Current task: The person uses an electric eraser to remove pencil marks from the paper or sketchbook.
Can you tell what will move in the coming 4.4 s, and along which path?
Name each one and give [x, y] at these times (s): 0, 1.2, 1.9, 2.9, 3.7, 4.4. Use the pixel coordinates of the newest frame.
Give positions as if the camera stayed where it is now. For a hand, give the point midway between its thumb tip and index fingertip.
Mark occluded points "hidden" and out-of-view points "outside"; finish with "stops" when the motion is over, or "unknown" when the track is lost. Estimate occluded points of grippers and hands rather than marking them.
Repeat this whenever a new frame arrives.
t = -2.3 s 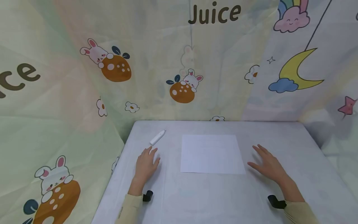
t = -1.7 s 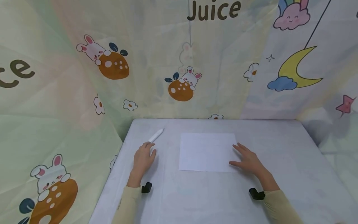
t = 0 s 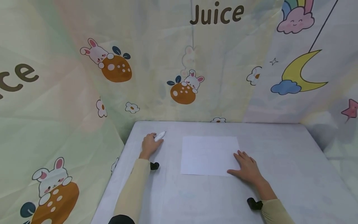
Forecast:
white electric eraser: [159, 137] [169, 144] [180, 144] [183, 142] stops
left hand: [159, 138] [173, 143] [185, 144] [190, 143] stops

